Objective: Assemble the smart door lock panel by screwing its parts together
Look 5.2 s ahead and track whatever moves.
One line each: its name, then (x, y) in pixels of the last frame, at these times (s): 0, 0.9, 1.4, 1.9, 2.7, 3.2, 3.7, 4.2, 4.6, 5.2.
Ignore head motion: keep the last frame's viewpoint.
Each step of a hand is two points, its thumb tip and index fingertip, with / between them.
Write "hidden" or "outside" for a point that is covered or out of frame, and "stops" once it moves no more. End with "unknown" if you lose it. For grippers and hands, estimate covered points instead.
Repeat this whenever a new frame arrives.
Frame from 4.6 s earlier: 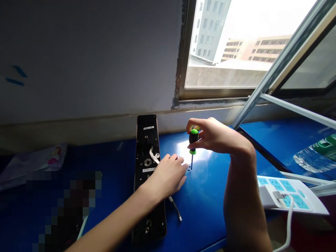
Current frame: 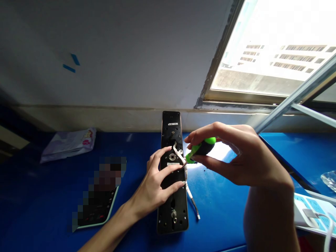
green and black screwdriver: (197, 152) (188, 151) (190, 150) (190, 143) (189, 140) (186, 138) (187, 144) (186, 150) (186, 151) (187, 139)
left hand: (180, 180)/(182, 168) (178, 180)/(170, 152) (181, 177)/(172, 149) (178, 174)/(172, 148) (173, 167)/(171, 150) (173, 166)/(172, 149) (174, 168)/(172, 150) (173, 168)/(173, 150) (173, 167)/(174, 151) (171, 165)/(172, 150)
right hand: (193, 157)/(189, 147) (183, 160)/(179, 144) (187, 155)/(182, 132) (189, 142)/(185, 118) (192, 132)/(187, 114) (198, 126)/(183, 108) (197, 137)/(191, 115) (183, 151)/(185, 126) (188, 143)/(189, 123) (199, 124)/(184, 105)

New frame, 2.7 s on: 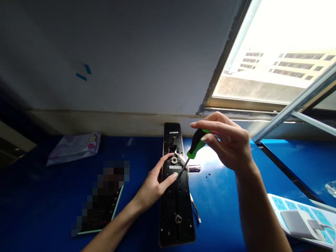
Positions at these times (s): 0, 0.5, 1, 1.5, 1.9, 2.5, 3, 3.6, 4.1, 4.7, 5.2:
green and black screwdriver: (194, 148) (192, 146) (192, 152) (191, 159) (190, 159) (192, 147) (191, 152) (194, 153) (193, 160) (200, 165) (228, 172)
right hand: (197, 140)/(193, 124) (203, 134)/(190, 118) (202, 145)/(197, 125) (189, 158)/(192, 135) (193, 151)/(195, 133) (204, 132)/(190, 115) (196, 148)/(190, 128) (189, 156)/(188, 136) (193, 162)/(184, 145) (198, 172)/(192, 158) (234, 169)/(244, 162)

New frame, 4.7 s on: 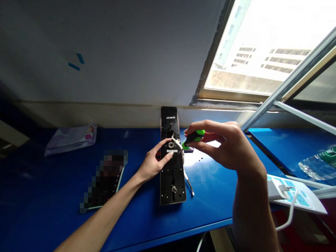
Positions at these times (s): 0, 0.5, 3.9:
green and black screwdriver: (190, 141) (214, 147) (187, 160)
left hand: (174, 153)/(172, 140) (173, 153)/(172, 140) (153, 136)/(152, 127)
right hand: (188, 146)/(183, 134) (218, 144)/(227, 138) (198, 155)/(200, 149)

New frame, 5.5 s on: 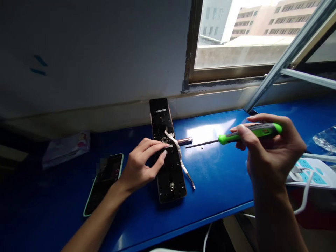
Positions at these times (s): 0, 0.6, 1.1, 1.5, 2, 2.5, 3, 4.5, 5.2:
green and black screwdriver: (234, 137) (186, 149) (180, 155) (174, 161) (159, 167) (159, 163) (151, 166) (138, 167) (137, 165)
small black screw: (186, 148) (148, 168) (149, 172) (150, 174) (149, 177) (146, 174) hidden hidden hidden
left hand: (165, 152)/(170, 148) (156, 168)/(156, 164) (156, 169)/(158, 170) (157, 171)/(159, 172) (160, 172)/(159, 174) (158, 169)/(157, 170) (165, 178)/(159, 171) (164, 178)/(159, 146) (164, 178)/(161, 147)
right hand: (235, 125)/(247, 120) (189, 133)/(198, 127) (182, 147)/(188, 128) (175, 159)/(176, 134) (169, 174)/(144, 152) (170, 168)/(162, 136) (159, 171)/(133, 153) (160, 161)/(129, 145) (155, 154)/(132, 137)

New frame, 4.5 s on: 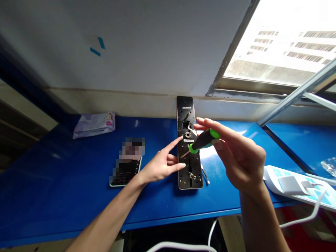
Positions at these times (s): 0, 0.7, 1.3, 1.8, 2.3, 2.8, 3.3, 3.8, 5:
green and black screwdriver: (199, 143) (198, 142) (201, 149) (199, 150) (197, 148) (196, 146) (196, 148) (194, 147) (196, 151)
right hand: (211, 144)/(207, 123) (210, 137)/(204, 118) (212, 143)/(211, 126) (197, 146)/(202, 133) (199, 143)/(200, 127) (212, 139)/(199, 122) (211, 141)/(199, 122) (205, 142)/(199, 122) (199, 155)/(193, 133)

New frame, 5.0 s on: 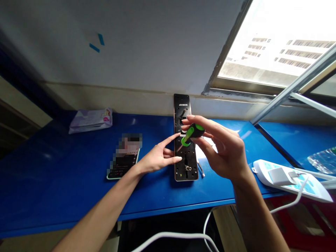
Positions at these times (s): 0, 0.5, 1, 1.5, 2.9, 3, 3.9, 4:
green and black screwdriver: (190, 137) (191, 135) (195, 137) (242, 143) (264, 146) (269, 146) (234, 142) (229, 140)
small black screw: hidden hidden hidden (215, 151) (220, 143) (219, 142) (187, 146) (185, 146)
left hand: (183, 159)/(178, 134) (182, 159)/(178, 134) (182, 160)/(177, 134) (205, 141)/(210, 137) (212, 148)/(211, 148) (212, 146)/(210, 147) (188, 150)/(184, 152) (187, 151)/(182, 152)
right hand: (193, 142)/(187, 117) (189, 142)/(188, 117) (191, 141)/(192, 122) (237, 143)/(251, 134) (256, 147)/(289, 139) (261, 146)/(301, 137) (228, 143)/(264, 127) (224, 142)/(258, 127)

